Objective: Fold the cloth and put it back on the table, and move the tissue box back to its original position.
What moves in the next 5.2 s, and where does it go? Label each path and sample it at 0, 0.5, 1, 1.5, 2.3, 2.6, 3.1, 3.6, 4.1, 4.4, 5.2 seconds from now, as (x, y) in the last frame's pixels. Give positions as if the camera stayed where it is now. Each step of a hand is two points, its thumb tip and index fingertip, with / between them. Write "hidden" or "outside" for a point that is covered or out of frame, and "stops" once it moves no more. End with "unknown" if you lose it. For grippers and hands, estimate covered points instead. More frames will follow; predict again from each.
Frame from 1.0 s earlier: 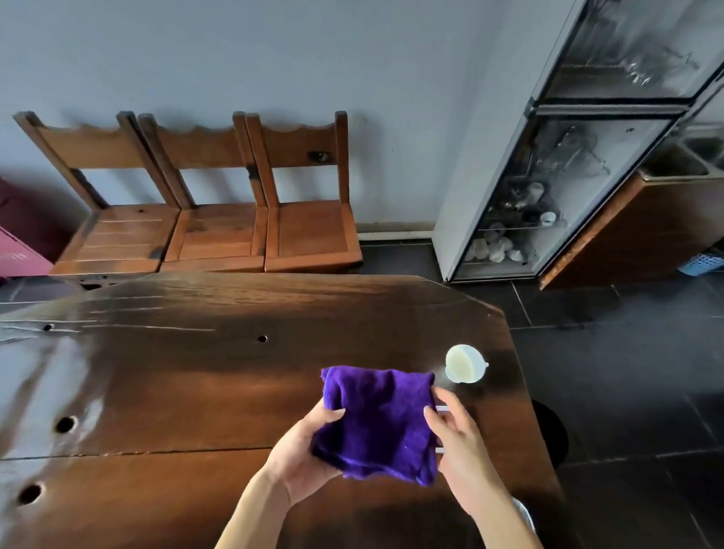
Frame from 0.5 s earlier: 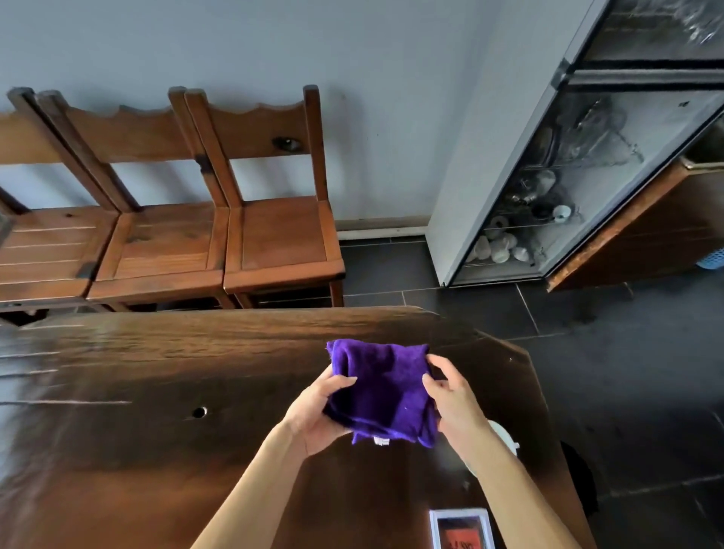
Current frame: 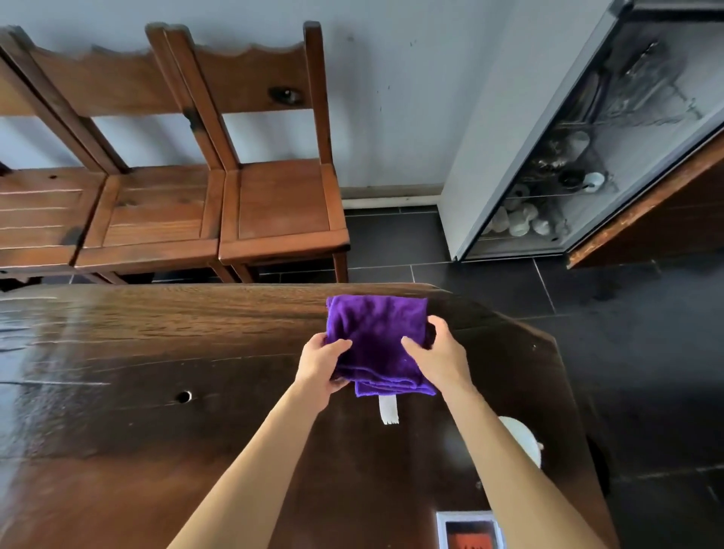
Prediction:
left hand: (350, 346)/(346, 338) (341, 378)/(318, 384) (315, 403)/(309, 373) outside unknown
right hand: (404, 338)/(427, 319) (419, 378)/(435, 350) (450, 379)/(461, 352) outside unknown

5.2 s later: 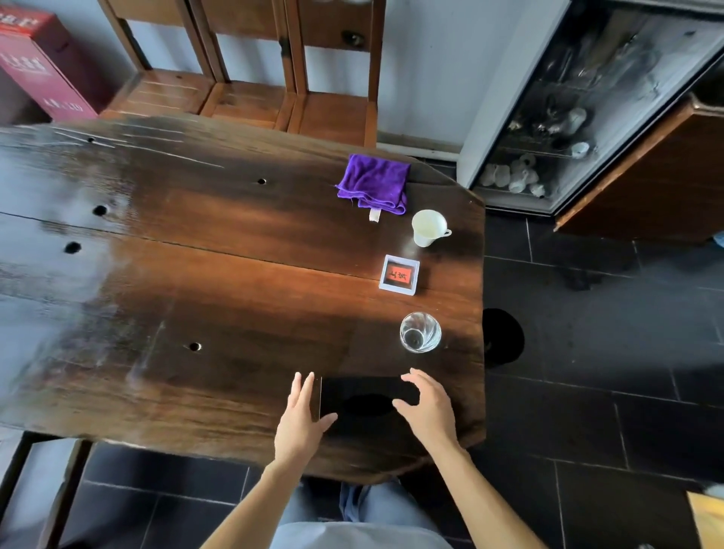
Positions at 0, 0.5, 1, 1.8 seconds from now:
black tissue box: (368, 406) (376, 413) (350, 391) (351, 385)
left hand: (333, 415)/(308, 372) (339, 428)/(328, 395) (308, 385)/(300, 362) (303, 377)/(299, 353)
right hand: (396, 403)/(405, 378) (405, 414)/(416, 403) (379, 397)/(392, 386) (379, 388)/(392, 379)

